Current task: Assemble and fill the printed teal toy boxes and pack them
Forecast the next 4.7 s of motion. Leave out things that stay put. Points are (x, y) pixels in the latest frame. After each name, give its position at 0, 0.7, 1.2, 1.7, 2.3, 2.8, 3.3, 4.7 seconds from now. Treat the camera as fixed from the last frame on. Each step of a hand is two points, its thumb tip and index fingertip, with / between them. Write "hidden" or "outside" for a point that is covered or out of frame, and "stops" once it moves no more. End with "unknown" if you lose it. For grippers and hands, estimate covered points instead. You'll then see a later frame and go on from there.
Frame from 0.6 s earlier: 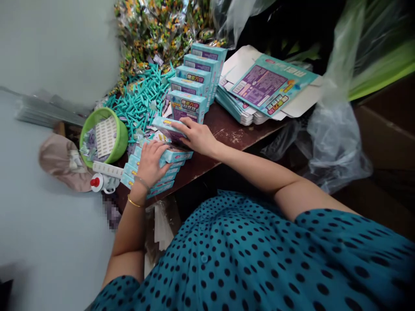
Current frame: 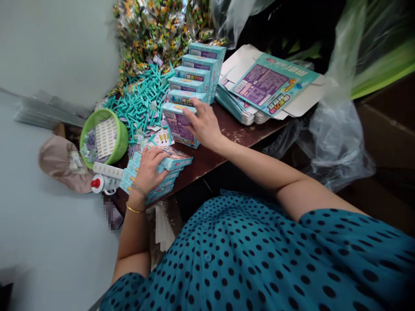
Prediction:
white sticker sheet strip: (109, 171) (109, 171) (109, 171) (109, 171) (109, 171) (109, 171) (109, 171) (204, 192)
right hand: (188, 120)/(181, 109) (189, 150)/(176, 146) (189, 151)/(174, 147) (202, 143)/(196, 130) (190, 168)/(188, 169) (187, 118)/(185, 101) (195, 120)/(197, 98) (190, 190)/(189, 188)

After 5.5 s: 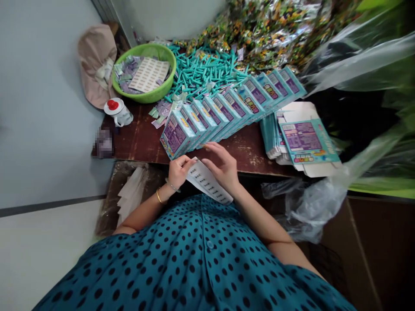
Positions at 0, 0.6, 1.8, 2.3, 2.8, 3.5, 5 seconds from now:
white sticker sheet strip: (207, 181) (196, 183) (187, 170) (194, 169) (198, 173) (203, 182) (189, 189)
left hand: (197, 160)/(191, 168) (176, 158)/(174, 168) (152, 153)/(157, 163) (175, 158)/(172, 156) (176, 158)/(172, 158) (210, 173)/(203, 178) (191, 178)/(187, 182)
right hand: (205, 164)/(204, 153) (178, 154)/(180, 132) (188, 140)/(191, 126) (211, 165)/(214, 162) (224, 163)/(223, 167) (235, 171)/(232, 165) (204, 112)/(218, 88)

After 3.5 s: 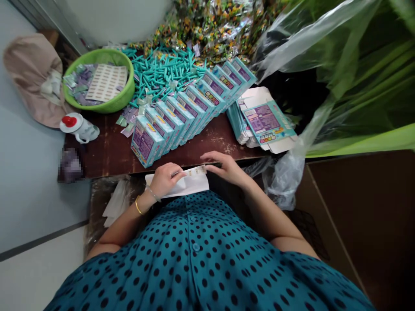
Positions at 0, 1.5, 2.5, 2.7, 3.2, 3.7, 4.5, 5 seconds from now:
white sticker sheet strip: (183, 181) (169, 192) (174, 193) (170, 188) (183, 184) (188, 185) (176, 188) (179, 189)
left hand: (186, 172)/(181, 178) (169, 181)/(167, 186) (176, 183)/(174, 186) (173, 178)/(170, 181) (175, 171)/(173, 176) (188, 176)/(185, 179) (178, 177)/(177, 181) (178, 180)/(177, 184)
right hand: (208, 164)/(205, 159) (166, 113)/(173, 87) (179, 107)/(179, 107) (182, 113)/(186, 101) (196, 171)/(199, 174) (199, 169)/(197, 166) (185, 179)/(170, 178) (190, 104)/(191, 79)

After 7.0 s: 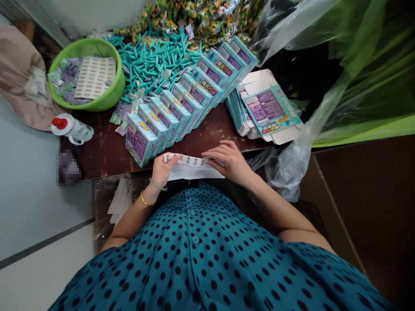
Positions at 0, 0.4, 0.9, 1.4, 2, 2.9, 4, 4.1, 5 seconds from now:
left hand: (181, 156)/(178, 159) (181, 154)/(178, 158) (174, 155)/(174, 157) (170, 158)/(170, 163) (170, 156)/(173, 161) (180, 150)/(182, 152) (177, 151)/(179, 158) stops
right hand: (207, 160)/(201, 156) (205, 163)/(198, 150) (194, 150)/(183, 139) (203, 75)/(210, 45) (213, 66)/(218, 49) (195, 159)/(194, 159) (225, 55)/(242, 24) (225, 57)/(242, 26) (240, 51)/(246, 37)

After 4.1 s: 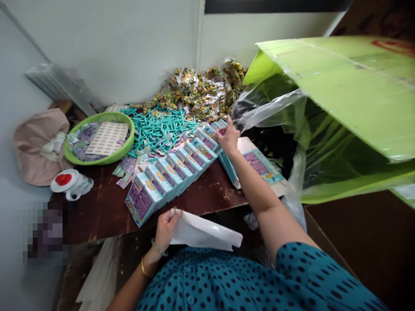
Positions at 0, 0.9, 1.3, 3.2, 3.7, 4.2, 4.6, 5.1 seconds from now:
row of teal toy boxes: (183, 169) (183, 169) (183, 169) hidden (180, 167) (177, 171) (179, 172) (184, 160)
white sticker sheet strip: (204, 231) (203, 232) (204, 230) (103, 201) (96, 203) stops
left hand: (181, 211)/(182, 216) (182, 211)/(183, 217) (183, 211)/(183, 219) (95, 237)/(97, 220) (144, 208)/(138, 195) (169, 207)/(163, 200) (167, 211)/(158, 205) (165, 197)/(149, 187)
right hand: (218, 132)/(227, 117) (228, 131)/(231, 124) (226, 127)/(228, 125) unknown

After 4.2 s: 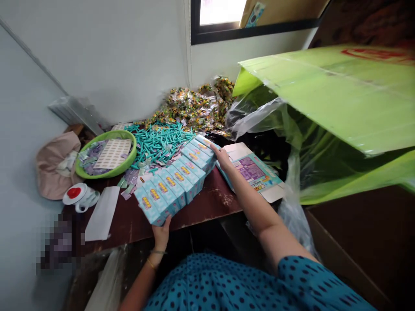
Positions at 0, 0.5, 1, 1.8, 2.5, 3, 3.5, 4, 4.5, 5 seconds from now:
row of teal toy boxes: (178, 180) (180, 180) (184, 169) (179, 168) (181, 173) (181, 174) (184, 171) (193, 186) (194, 180) (193, 182)
left hand: (170, 215)/(165, 209) (168, 219)/(160, 214) (165, 205)/(150, 196) (201, 192)/(199, 172) (167, 213)/(146, 195) (172, 210)/(148, 199) (169, 210)/(155, 199) (168, 225)/(164, 221) (165, 219)/(149, 203) (166, 218)/(145, 199)
right hand: (212, 143)/(209, 147) (218, 150)/(218, 150) (212, 151)/(230, 138) (200, 158)/(216, 138) (195, 137)/(195, 134) (193, 146)/(191, 143) (217, 128)/(207, 136) (231, 155)/(217, 159) (231, 175)/(223, 171) (218, 157)/(210, 156)

